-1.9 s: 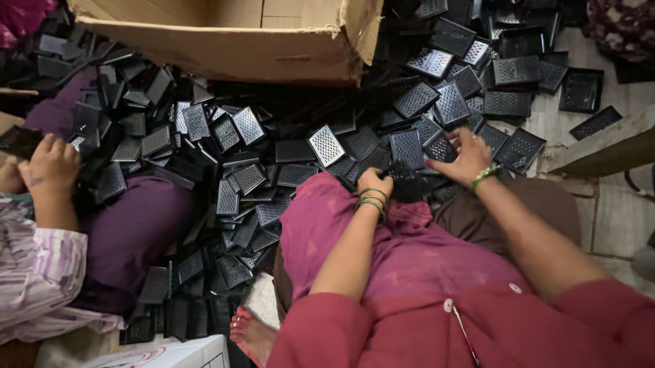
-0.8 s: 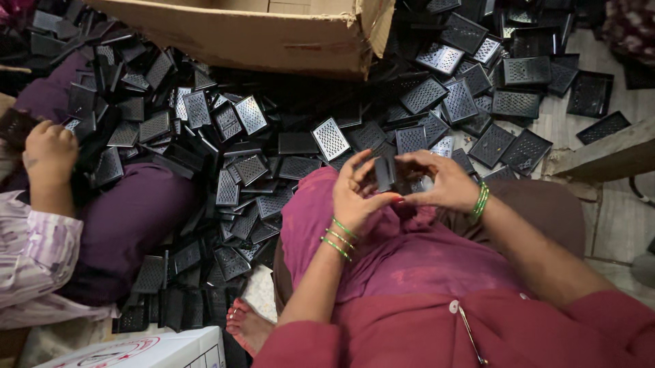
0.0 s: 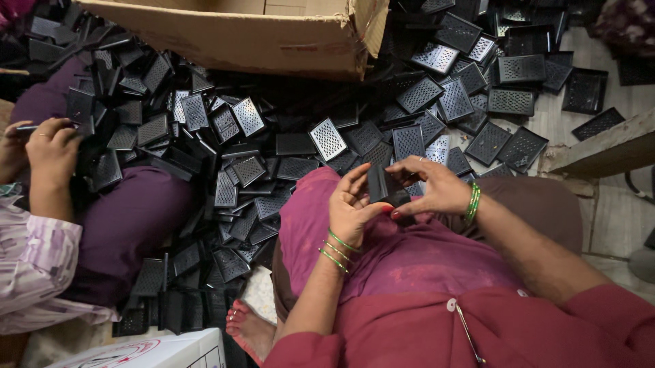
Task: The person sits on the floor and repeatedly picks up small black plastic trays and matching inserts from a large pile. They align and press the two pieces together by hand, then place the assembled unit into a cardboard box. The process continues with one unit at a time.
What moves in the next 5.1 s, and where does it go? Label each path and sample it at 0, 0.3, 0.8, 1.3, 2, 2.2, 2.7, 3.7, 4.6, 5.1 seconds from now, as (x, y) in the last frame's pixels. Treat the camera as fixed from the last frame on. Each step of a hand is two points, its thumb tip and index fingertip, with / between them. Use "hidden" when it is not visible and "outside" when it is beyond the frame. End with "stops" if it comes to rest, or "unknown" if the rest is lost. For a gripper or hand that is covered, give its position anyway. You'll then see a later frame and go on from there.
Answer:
black plastic tray: (379, 184) (382, 182) (413, 199) (401, 181) (408, 185) (405, 186) (380, 169) (394, 202) hidden hidden
black perforated insert: (399, 186) (399, 185) (415, 200) (403, 182) (409, 185) (407, 186) (384, 170) (413, 205) (422, 160) (429, 106)
left hand: (387, 207)/(368, 165) (383, 198)/(372, 168) (388, 194)/(387, 180) (403, 201)/(396, 189) (385, 194)/(388, 186) (385, 196)/(390, 186) (385, 191)/(367, 184) (406, 224)/(391, 187) (97, 316)/(50, 346) (109, 298)/(79, 310)
right hand: (399, 214)/(388, 172) (396, 210)/(394, 168) (402, 173)/(407, 172) (412, 160)/(414, 170) (417, 177)/(407, 144) (417, 176)/(410, 137) (401, 194)/(400, 156) (430, 232)/(406, 201) (433, 190)/(425, 157) (429, 125)/(427, 110)

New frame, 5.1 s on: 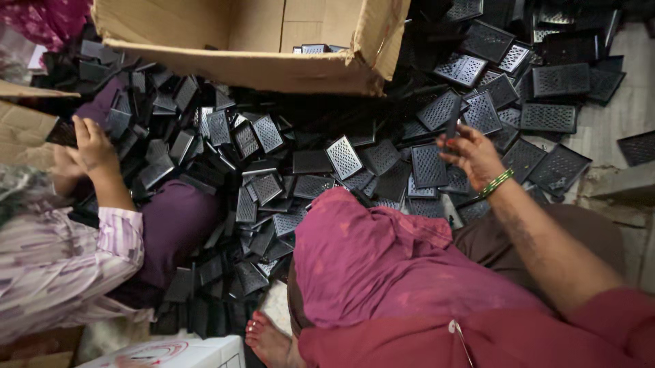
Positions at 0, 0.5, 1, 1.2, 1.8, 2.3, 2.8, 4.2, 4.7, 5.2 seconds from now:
black perforated insert: (452, 121) (478, 108) (472, 108) (490, 102) (407, 193) (398, 218) (383, 212) (400, 204) (312, 163) hidden
black plastic tray: hidden hidden (444, 47) (435, 74) (380, 230) (389, 217) (377, 212) (398, 204) (309, 162) hidden
left hand: (139, 314)/(115, 323) (462, 108)/(459, 86) (451, 60)/(439, 46) (447, 83)/(436, 78) (348, 208)/(359, 202) (373, 203)/(393, 199) (350, 193)/(374, 191) (380, 187)/(386, 190) (290, 152)/(293, 158) (266, 92)/(216, 87)
right hand: (452, 141)/(451, 124) (490, 112)/(478, 109) (482, 116)/(473, 117) (496, 112)/(478, 110) (437, 208)/(404, 195) (400, 229)/(393, 203) (398, 221)/(393, 203) (418, 215)/(416, 201) (430, 210)/(428, 197) (454, 194)/(454, 183)

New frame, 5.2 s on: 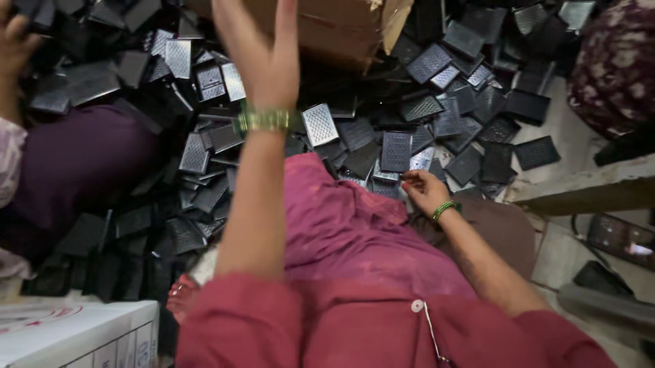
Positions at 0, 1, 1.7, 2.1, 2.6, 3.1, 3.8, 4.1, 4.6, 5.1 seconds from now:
bunch of black plastic trays: hidden (186, 346) (195, 275) (190, 208) (192, 181) hidden hidden hidden hidden hidden
bunch of black plastic trays: hidden (119, 272) (119, 272) (119, 272) (119, 272) (119, 272) (111, 255) (159, 204) (240, 138) hidden
left hand: (274, 13)/outside (155, 333)/(88, 361) (207, 274)/(145, 275) (209, 205)/(167, 205) (217, 186)/(186, 182) (295, 164)/(268, 144) (111, 251)/(73, 282) (174, 208)/(147, 212) (338, 98)/(294, 75) (118, 231)/(80, 258)
right hand: (404, 186)/(405, 177) (407, 181)/(409, 168) (415, 194)/(420, 171) (417, 196)/(418, 177) (414, 190)/(417, 178) (424, 200)/(424, 178) (426, 203)/(428, 189) (418, 207)/(413, 193) (421, 212)/(423, 185) (419, 209)/(416, 191)

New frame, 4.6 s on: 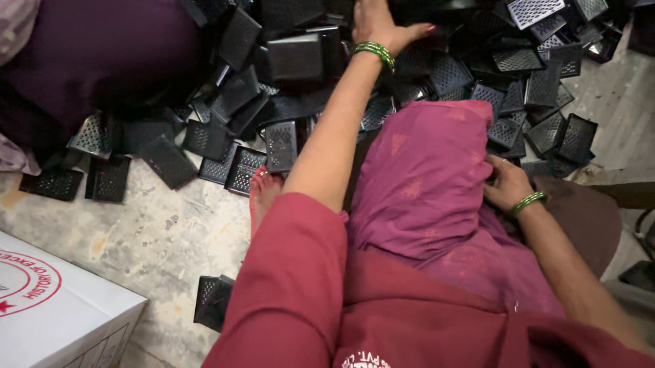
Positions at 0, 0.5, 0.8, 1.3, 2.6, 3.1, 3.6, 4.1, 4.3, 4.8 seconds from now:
black plastic tray: (107, 178) (107, 177) (198, 101) (241, 63) hidden hidden hidden hidden hidden hidden
black perforated tray: hidden hidden (133, 196) (133, 196) (133, 196) (128, 205) (177, 147) (205, 127) (221, 116) (221, 116)
black plastic tray: hidden hidden hidden hidden hidden hidden hidden (251, 147) (321, 186) (345, 160)
black perforated insert: hidden hidden hidden hidden hidden hidden hidden (451, 133) (474, 123) (453, 134)
left hand: (427, 26)/outside (140, 142)/(95, 163) (212, 97)/(177, 105) (308, 68)/(278, 49) (358, 74)/(322, 42) (162, 187)/(127, 197) (196, 158)/(191, 158) (236, 134)/(234, 125) (328, 132)/(326, 116) (356, 165)/(338, 126)
right hand: (474, 182)/(482, 153) (470, 178)/(470, 159) (473, 180)/(474, 158) (473, 183)/(476, 159) (462, 179)/(464, 165) (447, 151)/(457, 128) (429, 128)/(446, 90) (469, 126)/(483, 103) (493, 117)/(503, 97) (455, 153)/(460, 120)

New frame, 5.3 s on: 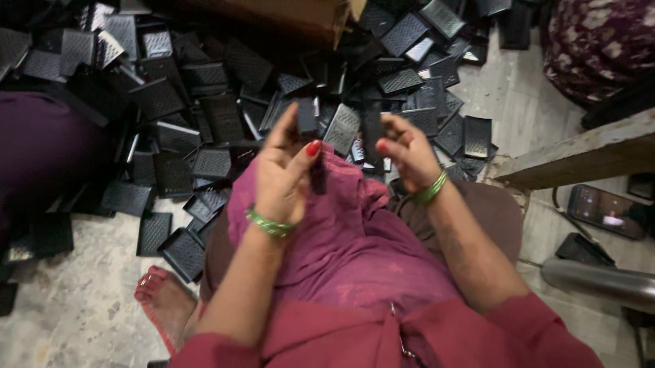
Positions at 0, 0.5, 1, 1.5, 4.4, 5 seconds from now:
black plastic tray: (312, 148) (332, 153) (332, 155) (348, 163) hidden hidden
black perforated insert: (372, 135) (342, 158) (337, 157) (350, 164) hidden hidden
left hand: (317, 163)/(298, 120) (330, 158)/(324, 128) (320, 144)/(331, 130) (333, 153)/(332, 147) unknown
right hand: (376, 147)/(375, 120) (346, 178)/(346, 137) (338, 172)/(344, 134) (350, 155)/(366, 147) (354, 50)/(370, 23) (390, 144)/(390, 136)

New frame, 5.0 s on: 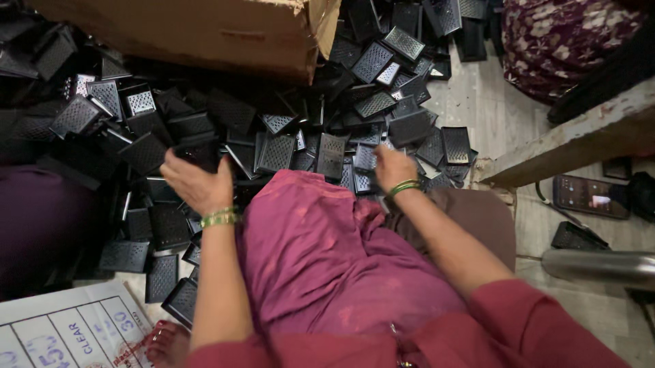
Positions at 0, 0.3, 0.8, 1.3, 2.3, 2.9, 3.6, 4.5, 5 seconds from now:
black plastic tray: (198, 156) (291, 206) (252, 196) hidden hidden hidden hidden hidden hidden
black perforated insert: hidden (365, 172) (369, 172) (360, 174) (364, 157) (362, 145) (386, 165) (357, 179) (359, 161)
black plastic tray: hidden hidden hidden hidden hidden (222, 106) (347, 196) (363, 215) (366, 223)
left hand: (232, 157)/(176, 148) (284, 218)/(279, 201) (256, 189)/(256, 172) (241, 339)/(234, 312) (249, 122)/(211, 97) (271, 138)/(235, 95) (355, 222)/(314, 162) (350, 190)/(345, 169) (360, 187)/(358, 185)
right hand: (378, 162)/(377, 154) (368, 180)/(366, 154) (368, 166)/(377, 146) (355, 187)/(363, 154) (358, 175)/(369, 140) (354, 161)/(366, 127) (381, 140)/(371, 122) (351, 181)/(353, 154) (350, 160)/(359, 139)

